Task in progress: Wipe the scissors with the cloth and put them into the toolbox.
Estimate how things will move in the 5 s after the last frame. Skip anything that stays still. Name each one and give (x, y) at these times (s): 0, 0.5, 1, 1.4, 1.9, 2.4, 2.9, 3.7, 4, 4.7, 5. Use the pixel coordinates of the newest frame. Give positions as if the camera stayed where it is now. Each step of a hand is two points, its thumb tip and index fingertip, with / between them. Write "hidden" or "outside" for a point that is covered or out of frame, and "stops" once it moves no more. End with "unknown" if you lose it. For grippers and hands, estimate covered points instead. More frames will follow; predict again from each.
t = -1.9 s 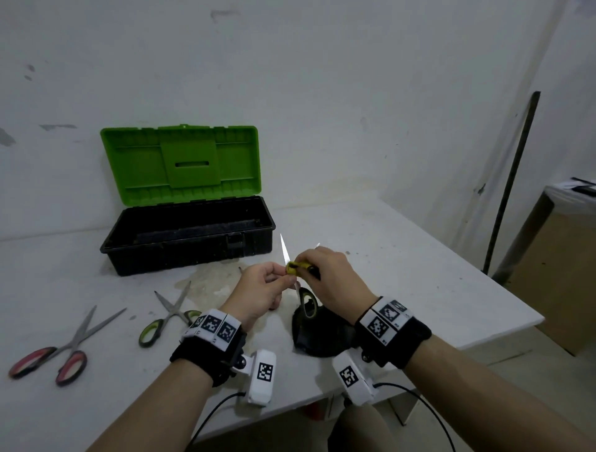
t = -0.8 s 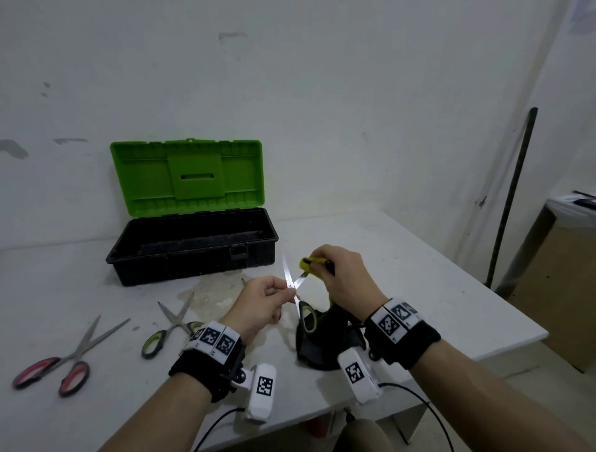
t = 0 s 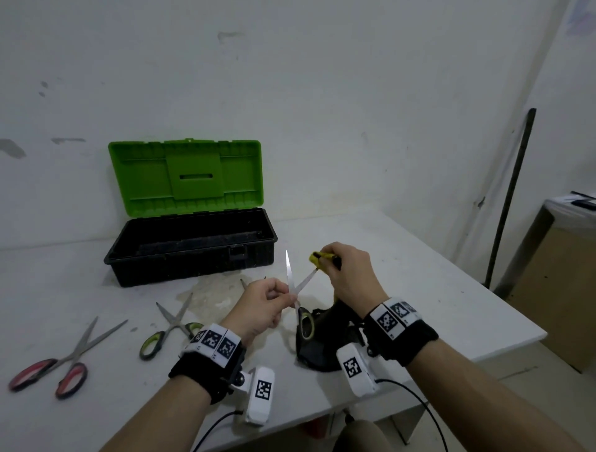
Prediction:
green-handled scissors: (294, 294) (294, 290) (300, 296) (296, 293) (293, 296) (299, 285) (292, 284) (281, 288) (284, 287) (294, 289) (297, 288)
left hand: (293, 295)/(290, 297) (294, 292)/(290, 294) (299, 294)/(295, 297) (295, 294)/(292, 297) (290, 305)/(291, 298) (293, 288)/(280, 274) (279, 271)/(284, 278) (282, 270)/(292, 282) (281, 271)/(292, 285) (287, 276)/(296, 292) (291, 276)/(298, 292)
right hand: (318, 257)/(319, 257) (313, 268)/(313, 268) (304, 278)/(304, 283) (313, 268)/(314, 272) (322, 261)/(324, 265) (314, 270)/(316, 273) (312, 269)/(310, 270) (292, 285)/(295, 276) (293, 280)/(293, 281) (316, 256)/(319, 268) (316, 259)/(318, 268)

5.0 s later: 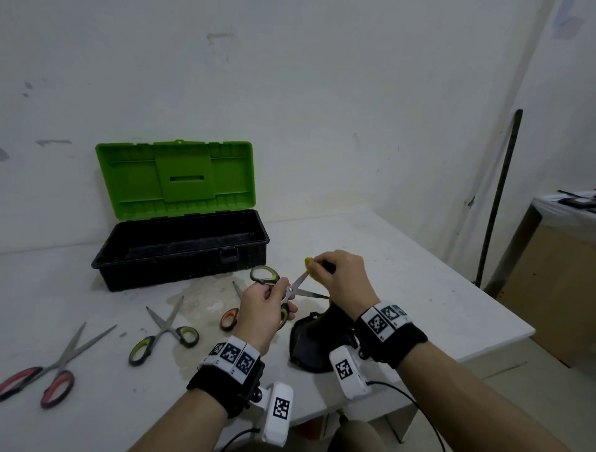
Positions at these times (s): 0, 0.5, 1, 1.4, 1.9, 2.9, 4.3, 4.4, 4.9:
green-handled scissors: (289, 290) (289, 290) (289, 291) (288, 292) (280, 291) (278, 295) (281, 291) (277, 284) (270, 280)
yellow and black cloth: (322, 333) (323, 333) (323, 333) (325, 334) (318, 343) (321, 345) (328, 335) (332, 328) (332, 320)
left hand: (283, 278)/(290, 293) (283, 276)/(291, 290) (281, 279)/(289, 294) (281, 280)/(290, 294) (261, 274)/(284, 285) (263, 277)/(288, 291) (256, 276)/(277, 288) (249, 270)/(272, 282) (245, 272)/(265, 277)
right hand: (307, 261)/(309, 269) (305, 270)/(304, 267) (312, 262)/(310, 269) (315, 259)/(314, 268) (293, 283)/(290, 292) (291, 288)/(287, 292) (312, 277)/(310, 282) (323, 264)/(323, 271) (319, 286)/(317, 274)

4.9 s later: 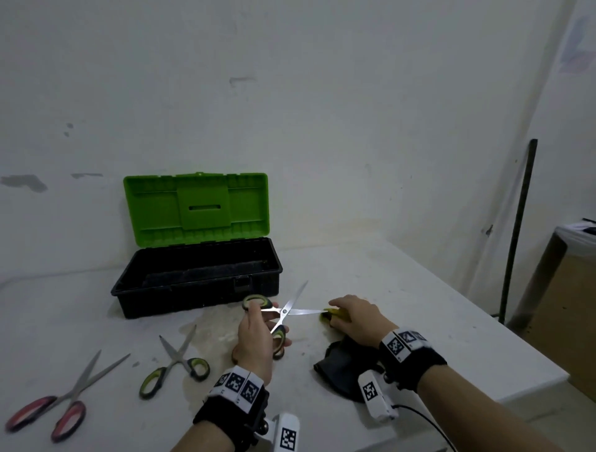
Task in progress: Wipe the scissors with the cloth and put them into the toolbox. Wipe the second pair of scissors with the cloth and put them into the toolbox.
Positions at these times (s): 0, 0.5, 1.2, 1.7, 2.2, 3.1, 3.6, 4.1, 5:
green-handled scissors: (283, 312) (301, 305) (285, 303) (276, 287) (250, 245) hidden hidden hidden hidden
yellow and black cloth: (346, 358) (340, 368) (340, 368) (340, 368) (340, 368) (340, 368) (340, 368) (340, 368) (333, 336)
left hand: (258, 303)/(278, 308) (272, 299)/(297, 301) (273, 316)/(274, 320) (270, 301)/(269, 304) (203, 252)/(204, 255) (123, 275)/(132, 273) (163, 250)/(162, 248) (266, 323)/(261, 337) (251, 340)/(245, 349)
right hand: (333, 318)/(330, 305) (299, 325)/(299, 339) (294, 310)/(293, 321) (272, 298)/(287, 307) (245, 251)/(263, 263) (252, 266)/(265, 260) (265, 261)/(274, 266) (353, 309)/(356, 311) (317, 285)/(321, 293)

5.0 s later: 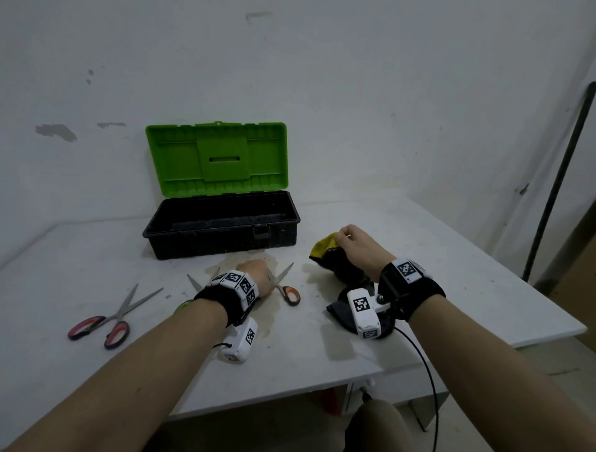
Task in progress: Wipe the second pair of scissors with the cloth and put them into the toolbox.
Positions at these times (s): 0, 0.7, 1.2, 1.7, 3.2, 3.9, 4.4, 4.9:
yellow and black cloth: (346, 278) (311, 283) (322, 298) (337, 299) (342, 294) (343, 286) (343, 292) (347, 292)
orange-handled scissors: (277, 283) (282, 264) (296, 261) (302, 267) (302, 260) (305, 267) (304, 263) (300, 268)
left hand: (269, 282)/(264, 289) (283, 269)/(281, 280) (298, 268)/(289, 279) (302, 270)/(295, 281) (304, 263)/(301, 274) (308, 268)/(299, 280) (307, 267)/(299, 279) (291, 274)/(292, 270)
right hand: (333, 232)/(336, 241) (298, 248)/(302, 240) (305, 265)/(303, 254) (314, 251)/(311, 250) (320, 239)/(315, 237) (329, 228)/(328, 233) (322, 241)/(319, 238) (329, 237)/(327, 235)

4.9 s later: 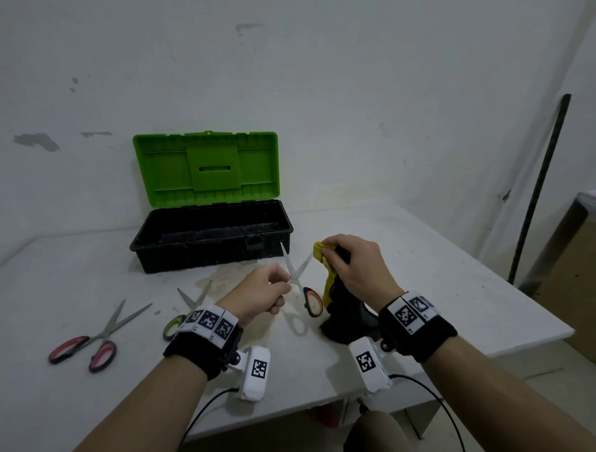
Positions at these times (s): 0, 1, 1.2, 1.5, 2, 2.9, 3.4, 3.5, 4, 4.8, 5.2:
yellow and black cloth: (345, 305) (329, 314) (333, 305) (328, 310) (336, 300) (341, 300) (340, 301) (329, 308) (330, 307) (327, 308) (325, 308)
orange-handled scissors: (295, 279) (279, 274) (283, 273) (281, 272) (285, 271) (288, 273) (289, 271) (284, 269) (284, 271) (278, 272) (277, 274)
left hand: (287, 286)/(288, 282) (283, 260)/(291, 274) (282, 263)/(289, 279) (285, 262)/(291, 279) (284, 262)/(289, 279) (284, 263)/(291, 278) (285, 262)/(290, 280) (286, 261)/(291, 278) (286, 261)/(292, 277) (280, 261)/(288, 276) (279, 260)/(289, 273)
right hand: (325, 248)/(322, 246) (296, 270)/(295, 266) (311, 249)/(309, 248) (301, 260)/(298, 260) (322, 240)/(318, 241) (326, 236)/(326, 243) (317, 239)/(313, 244) (299, 254)/(298, 260) (305, 252)/(303, 257) (301, 251)/(298, 254) (298, 255)/(296, 257)

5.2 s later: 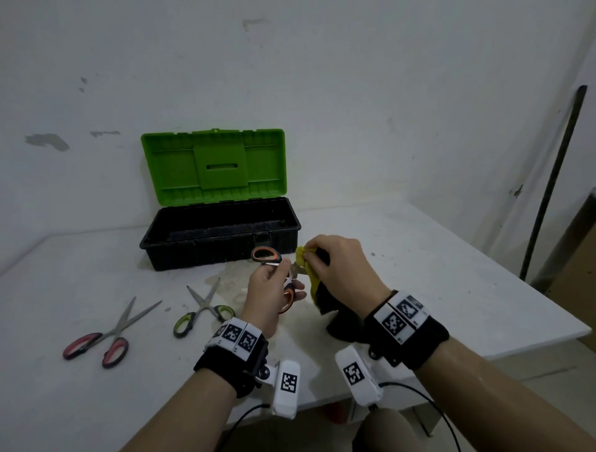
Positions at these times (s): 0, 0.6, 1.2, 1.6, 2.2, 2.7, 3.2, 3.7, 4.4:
yellow and black cloth: (334, 306) (330, 313) (326, 315) (330, 314) (329, 316) (330, 321) (333, 315) (321, 321) (336, 314)
left hand: (288, 257)/(297, 270) (269, 255)/(289, 268) (277, 258)/(294, 270) (279, 256)/(301, 268) (269, 256)/(291, 266) (273, 259)/(292, 269) (270, 257)/(288, 267) (271, 256)/(290, 269) (270, 262)/(282, 283)
right hand: (307, 252)/(305, 254) (297, 270)/(290, 271) (291, 273)/(285, 276) (298, 270)/(293, 270) (295, 276)/(285, 279) (300, 282)/(294, 285) (310, 267)/(304, 268) (299, 281)/(294, 282) (325, 265)/(319, 266)

